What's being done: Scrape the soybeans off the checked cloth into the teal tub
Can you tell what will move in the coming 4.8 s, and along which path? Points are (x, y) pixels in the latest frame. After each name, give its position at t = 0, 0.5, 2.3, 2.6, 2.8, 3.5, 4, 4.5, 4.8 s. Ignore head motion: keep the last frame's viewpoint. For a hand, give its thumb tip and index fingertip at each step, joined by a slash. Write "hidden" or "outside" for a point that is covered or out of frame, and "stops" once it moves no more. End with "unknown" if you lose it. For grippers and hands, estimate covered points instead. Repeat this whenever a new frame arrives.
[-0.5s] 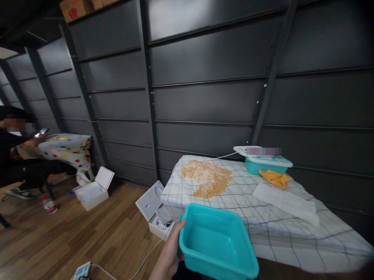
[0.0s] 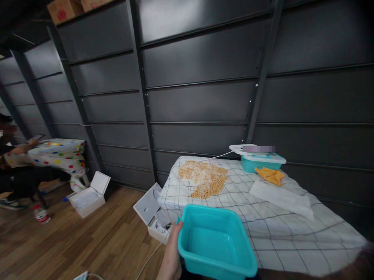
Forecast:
open teal plastic tub: (216, 242) (215, 243) (216, 247) (211, 242) (215, 243) (217, 254) (219, 254) (217, 248) (217, 247)
white slotted scraper: hidden (260, 274) (269, 275) (263, 264) (212, 174) (197, 188) (196, 187) (196, 189) (196, 191)
yellow soybeans: (207, 183) (207, 183) (207, 183) (207, 183) (207, 183) (203, 193) (203, 194) (203, 196) (203, 198)
left hand: (179, 221)/(185, 218) (179, 221)/(185, 220) (185, 244)/(186, 226) (184, 243)/(185, 226) (185, 243)/(185, 227) (184, 253)/(188, 236) (185, 256)/(191, 240) (188, 246)/(191, 231) (188, 243)/(190, 228)

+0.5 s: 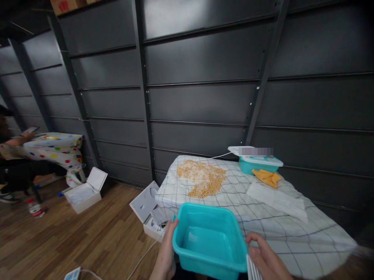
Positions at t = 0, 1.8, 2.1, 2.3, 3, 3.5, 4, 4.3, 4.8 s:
open teal plastic tub: (210, 240) (212, 244) (207, 240) (211, 240) (212, 251) (214, 251) (212, 245) stops
white slotted scraper: (254, 271) (262, 272) (257, 261) (210, 172) (195, 186) (194, 186) (194, 187) (194, 189) (190, 191)
yellow soybeans: (205, 182) (205, 182) (205, 182) (205, 182) (200, 192) (200, 192) (200, 194) stops
left hand: (176, 218)/(182, 217) (181, 241)/(183, 223) (181, 240)/(182, 223) (181, 240)/(182, 224) (180, 250)/(184, 233) (181, 252)/(187, 237) (184, 243)/(188, 228) (184, 240)/(187, 225) (185, 239)/(185, 224)
right hand: (243, 245)/(240, 246) (254, 257)/(242, 247) (266, 229)/(257, 212) (225, 177)/(217, 171) (206, 183)/(197, 181) (207, 187)/(197, 185) (207, 190)/(197, 188) (208, 193)/(199, 192) (205, 192)/(197, 192)

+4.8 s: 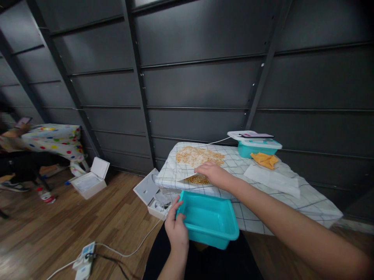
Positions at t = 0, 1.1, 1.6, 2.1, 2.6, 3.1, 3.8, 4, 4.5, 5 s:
white slotted scraper: (188, 174) (201, 175) (205, 170) (198, 171) (200, 170) (196, 174) (199, 183) (215, 167) (207, 165) (205, 173)
yellow soybeans: (198, 179) (207, 181) (207, 181) (205, 181) (203, 182) (202, 184) (204, 178) (209, 179) (209, 179) (209, 182)
left hand: (183, 215)/(183, 203) (184, 213)/(181, 199) (180, 211)/(178, 196) stops
right hand: (202, 174)/(194, 175) (219, 172)/(207, 172) (219, 168)/(208, 164) (213, 169)/(202, 167) (211, 171)/(202, 162) (209, 175)/(198, 169) (216, 187)/(203, 179) (227, 169)/(216, 162) (220, 166)/(211, 161) (217, 173)/(205, 168)

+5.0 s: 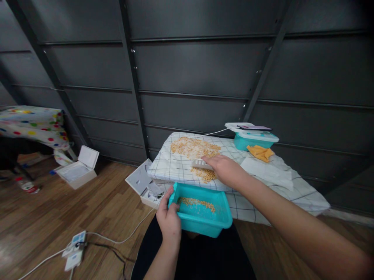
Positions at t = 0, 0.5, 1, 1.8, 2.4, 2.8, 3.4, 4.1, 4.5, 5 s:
white slotted scraper: (202, 164) (210, 160) (214, 161) (209, 160) (208, 161) (193, 161) (193, 169) (192, 172) (187, 171) (192, 176)
yellow soybeans: (205, 174) (206, 174) (206, 175) (204, 175) (200, 175) (199, 174) (199, 178) (199, 177) (197, 178) (204, 179)
right hand: (214, 165)/(202, 159) (222, 160)/(211, 152) (225, 159)/(217, 154) (217, 164)/(214, 164) (218, 163)/(214, 163) (205, 161)/(198, 157) (209, 171)/(196, 166) (208, 171)/(196, 167) (203, 167)/(191, 167) (214, 173)/(200, 173)

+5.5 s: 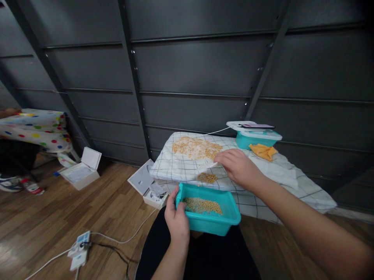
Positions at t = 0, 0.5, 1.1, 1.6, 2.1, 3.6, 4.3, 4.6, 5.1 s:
open teal plastic tub: (209, 208) (210, 208) (210, 210) (208, 208) (209, 208) (205, 207) (206, 208) (205, 209) (199, 208)
white slotted scraper: (203, 168) (213, 165) (208, 168) (207, 160) (200, 161) (188, 158) (182, 153) (180, 157) (188, 166)
yellow soybeans: (207, 178) (207, 178) (204, 178) (192, 205) stops
left hand: (182, 203)/(177, 188) (183, 205)/(180, 189) (183, 201)/(175, 189) (182, 202)/(178, 192) (182, 202)/(177, 192) (178, 203)/(175, 193) (179, 203)/(174, 192) (178, 204)/(172, 192) (172, 202)/(167, 192)
right hand: (224, 164)/(213, 162) (226, 164)/(214, 158) (215, 168)/(212, 168) (219, 162)/(212, 156) (214, 164)/(204, 158) (200, 159)/(190, 154) (191, 153)/(184, 149) (189, 157)/(182, 153) (202, 163)/(191, 161)

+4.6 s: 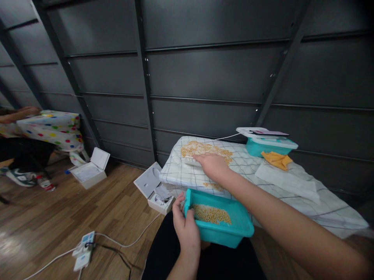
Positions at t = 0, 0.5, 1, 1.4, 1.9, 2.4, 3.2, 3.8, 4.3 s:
open teal plastic tub: (219, 218) (213, 216) (213, 215) (213, 215) (216, 221) (224, 220) (229, 219) (231, 221) (232, 220)
white slotted scraper: (192, 161) (201, 171) (200, 165) (184, 172) (199, 185) (213, 188) (235, 174) (227, 185) (223, 178)
left hand: (190, 210)/(184, 198) (183, 208)/(179, 197) (184, 209)/(179, 198) (184, 208)/(180, 198) (186, 208)/(180, 194) (194, 205)/(184, 189) (200, 207)/(194, 192) (201, 208)/(193, 194) (201, 208)/(196, 196)
right hand: (202, 162)/(194, 158) (215, 169)/(203, 166) (215, 162)/(203, 159) (201, 169)/(190, 170) (218, 181)/(206, 182) (231, 187)/(219, 188) (250, 171)/(234, 165) (246, 193)/(226, 181) (237, 179)/(221, 170)

